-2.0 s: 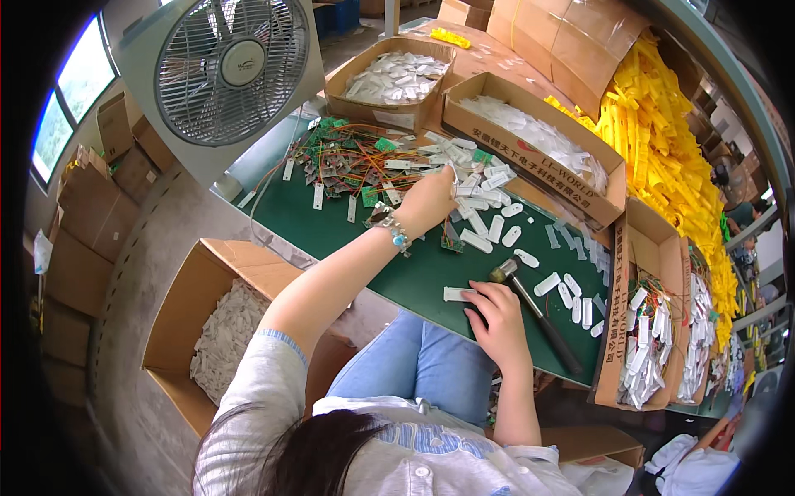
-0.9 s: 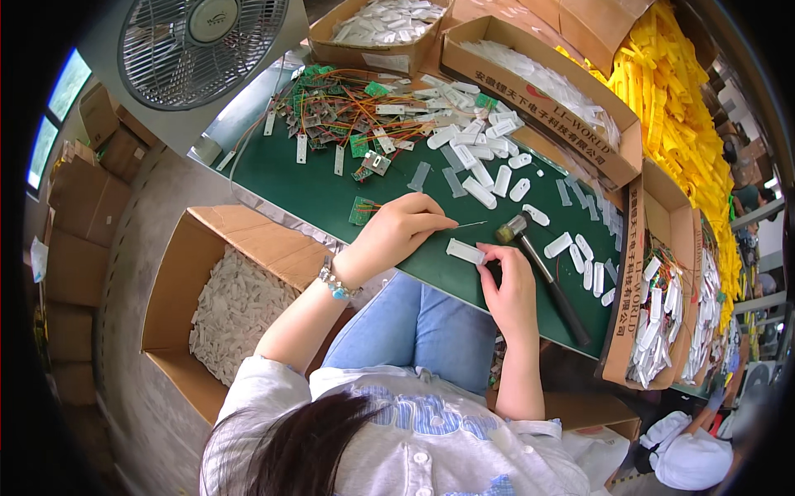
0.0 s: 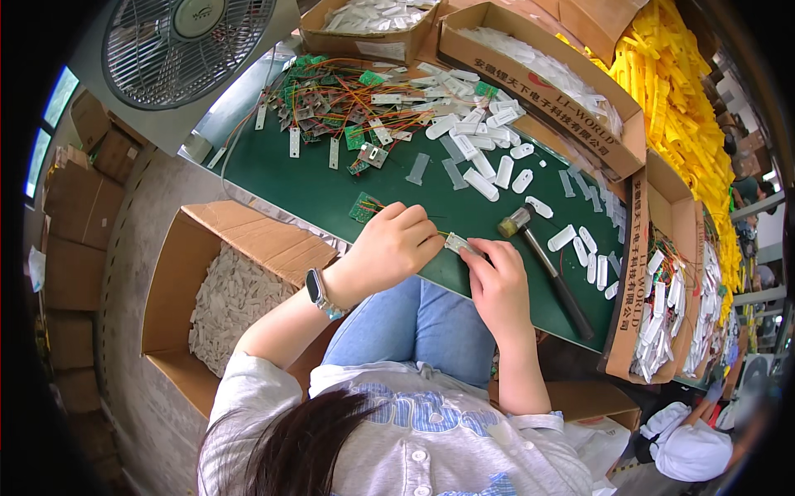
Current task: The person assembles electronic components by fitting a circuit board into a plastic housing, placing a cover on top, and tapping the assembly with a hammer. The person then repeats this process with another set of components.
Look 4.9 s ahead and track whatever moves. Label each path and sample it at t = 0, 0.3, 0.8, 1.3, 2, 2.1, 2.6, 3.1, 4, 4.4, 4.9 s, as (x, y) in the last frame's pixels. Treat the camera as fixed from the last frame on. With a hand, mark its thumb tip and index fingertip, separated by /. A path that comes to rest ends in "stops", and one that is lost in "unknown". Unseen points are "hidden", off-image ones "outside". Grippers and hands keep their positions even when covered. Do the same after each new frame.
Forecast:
hammer with black handle: (548, 269) (548, 269) (548, 269) (548, 269) (548, 269) (548, 269) (548, 269) (548, 269) (549, 266) (570, 291) (582, 284)
green circuit board with wires: (368, 208) (360, 226) (381, 198) (373, 207) stops
translucent plastic cover: hidden hidden hidden hidden (582, 163) (577, 161) (493, 258) (460, 253) stops
left hand: (424, 257)/(434, 243) (420, 268)/(432, 253) (433, 261)/(444, 235) (438, 260)/(448, 241) (444, 261)/(450, 243) (444, 260)/(450, 243) (443, 263)/(454, 240) (443, 267)/(453, 231) (445, 263)/(450, 248) (444, 259)/(451, 245) (444, 262)/(452, 241)
right hand: (470, 269)/(461, 251) (468, 268)/(460, 251) (469, 266)/(459, 252) (471, 265)/(459, 253) (575, 169)/(587, 157) (573, 162)/(584, 153) (503, 272)/(497, 263) (472, 270)/(463, 252) (552, 300)/(569, 292) (551, 336)/(560, 328) (553, 331)/(565, 317)

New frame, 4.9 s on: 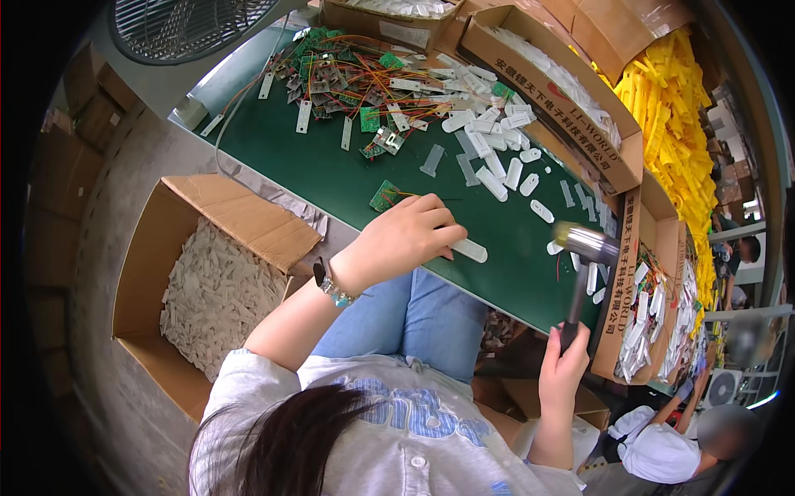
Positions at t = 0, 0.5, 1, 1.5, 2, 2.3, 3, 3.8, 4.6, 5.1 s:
hammer with black handle: (578, 288) (551, 267) (545, 272) stops
white plastic housing: (468, 249) (468, 249) (459, 210) (676, 287) hidden hidden hidden hidden hidden hidden
green circuit board with wires: (386, 196) (388, 196) (384, 173) (662, 274) hidden hidden hidden hidden hidden hidden
translucent plastic cover: (470, 249) (468, 249) (459, 210) (676, 287) hidden hidden hidden hidden hidden hidden
white plastic housing: hidden hidden hidden hidden hidden hidden (518, 144) (461, 233) (447, 234) (445, 235)
left hand: (448, 256)/(459, 236) (446, 261)/(457, 223) (429, 228)/(437, 215) (425, 206)/(432, 187) (430, 208)/(437, 190) (427, 206)/(434, 189) (431, 208)/(436, 194) (446, 229)/(456, 211) (431, 108)/(436, 103) (437, 72)/(432, 72)
right hand: (547, 330)/(559, 317) (551, 309)/(562, 292) (472, 233)/(473, 213) (679, 278)/(685, 274) (580, 193)/(580, 194) (563, 174)/(564, 160) (522, 157)/(530, 145) (472, 259)/(479, 246) (459, 240)/(461, 221) (455, 242)/(457, 224)

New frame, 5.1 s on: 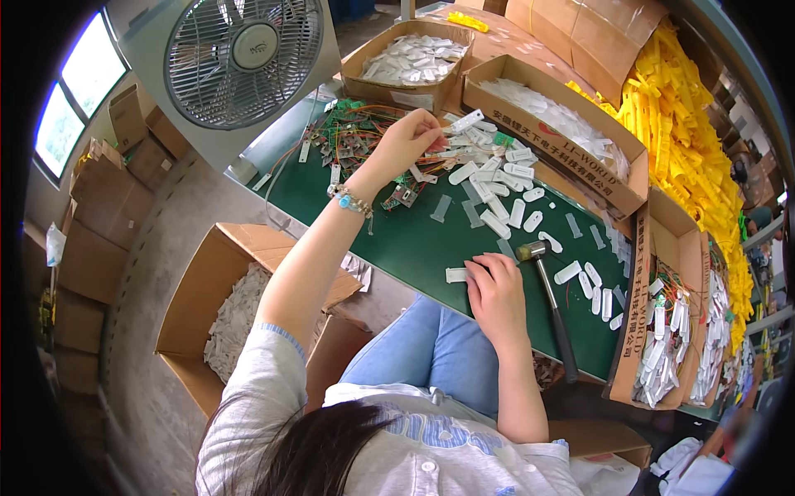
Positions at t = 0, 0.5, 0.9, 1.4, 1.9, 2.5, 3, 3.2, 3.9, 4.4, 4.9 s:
green circuit board with wires: (429, 134) (401, 141) (378, 236) (378, 235) (379, 237) (377, 247) (376, 247) (386, 235) (395, 228) stops
left hand: (440, 132)/(437, 132) (397, 134)/(400, 131) (446, 273)/(444, 267) (445, 272)/(440, 267) (437, 278)/(439, 273) (438, 290)/(438, 282) (437, 281)/(443, 263) (440, 287)/(457, 263) (446, 284)/(452, 257) (452, 287)/(456, 265) (451, 289)/(458, 263)
right hand: (469, 280)/(469, 264) (461, 287)/(469, 263) (469, 287)/(471, 256) (467, 289)/(460, 275) (471, 290)/(460, 277) (472, 296)/(460, 278) (471, 294)/(460, 277) (471, 293)/(460, 277) (470, 292)/(460, 277) (507, 258)/(510, 249) (508, 265)/(502, 245)

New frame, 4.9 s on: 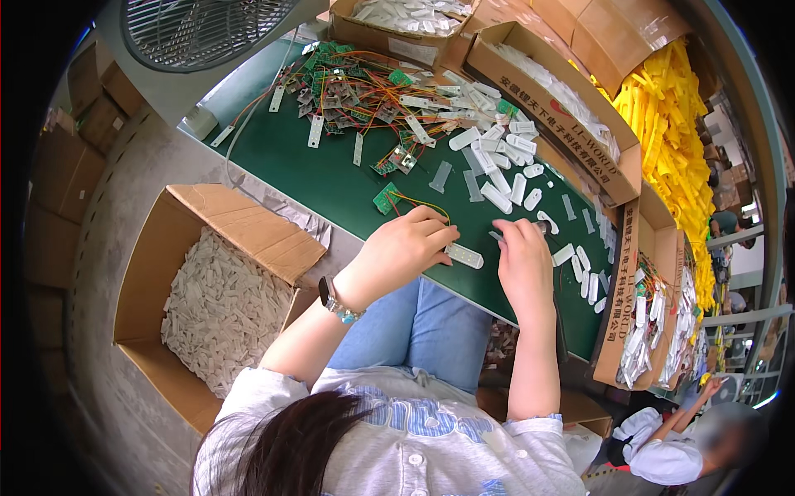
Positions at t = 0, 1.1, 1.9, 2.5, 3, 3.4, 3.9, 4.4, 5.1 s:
hammer with black handle: (556, 308) (556, 308) (556, 308) (548, 288) (554, 296) (513, 292) (505, 282) (540, 278) (540, 278)
white plastic housing: (465, 255) (455, 254) (464, 253) (464, 254) (465, 254) (464, 256) (462, 255) (456, 255) (674, 319)
green circuit board with wires: (389, 198) (387, 204) (386, 202) (388, 200) (388, 200) (388, 201) (388, 204) (381, 204) (646, 290)
translucent plastic cover: (497, 237) (457, 254) (468, 254) (465, 254) (465, 255) (464, 256) (462, 255) (456, 255) (674, 319)
left hand: (443, 266)/(453, 238) (445, 272)/(453, 231) (444, 267)/(449, 248) (444, 264)/(452, 245) (445, 263)/(453, 243) (446, 265)/(454, 244) (444, 268)/(443, 227) (435, 268)/(442, 226) outside
right hand: (504, 243)/(500, 222) (460, 265)/(458, 251) (471, 271)/(456, 251) (539, 331)/(548, 330) (541, 340)/(552, 332) (531, 342)/(540, 332) (514, 332)/(527, 319) (488, 290)/(498, 263) (675, 336)/(683, 324)

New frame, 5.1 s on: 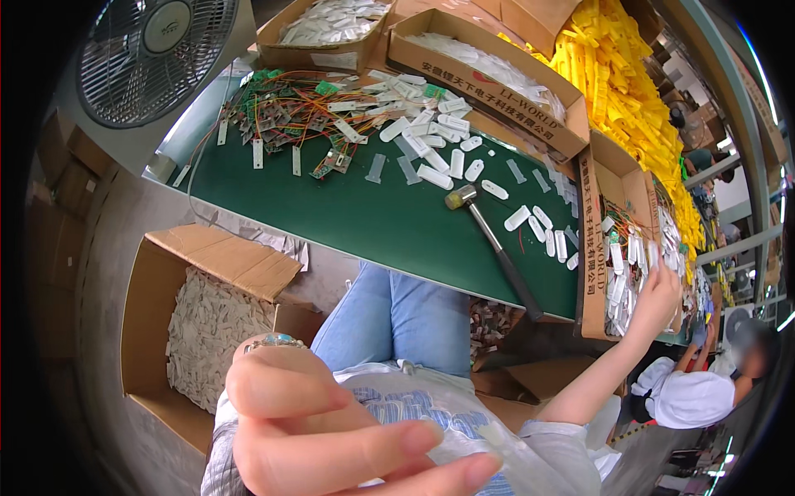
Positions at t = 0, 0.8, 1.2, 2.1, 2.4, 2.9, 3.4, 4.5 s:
white plastic housing: hidden hidden (454, 139) (421, 237) (417, 238) (423, 239) (422, 238) (429, 256)
green circuit board with wires: hidden hidden hidden hidden (349, 90) (307, 72) (322, 39) (323, 220)
white plastic housing: hidden hidden hidden (420, 239) (416, 239) (496, 193) (520, 177) (520, 177)
left hand: outside (366, 205)/(368, 187) (363, 206)/(366, 190) (369, 103)/(364, 97) (362, 88)/(355, 83) (321, 22)/(324, 22) outside (404, 264)/(416, 251)
right hand: (658, 271)/(663, 256) (450, 132)/(453, 128) (456, 153)/(459, 125) (421, 247)/(423, 230) (421, 247)/(419, 233) (492, 203)/(503, 184) (430, 258)/(429, 241) (434, 267)/(435, 241)

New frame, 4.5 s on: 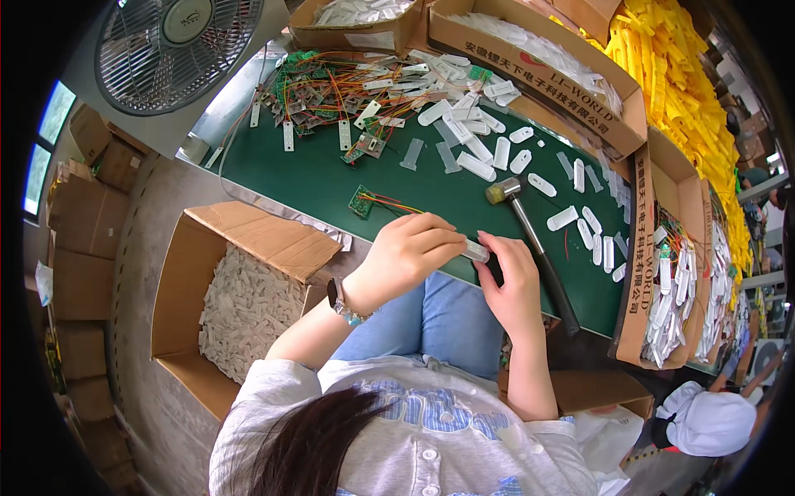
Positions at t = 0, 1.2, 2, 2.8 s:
green circuit board with wires: (364, 202) (361, 212) (376, 200) (388, 200)
left hand: (445, 256)/(459, 244) (420, 270)/(431, 256) (437, 262)/(447, 237) (448, 260)/(454, 243)
right hand: (478, 263)/(481, 236) (472, 273)/(461, 248) (477, 267)/(461, 253) (464, 164)/(470, 153)

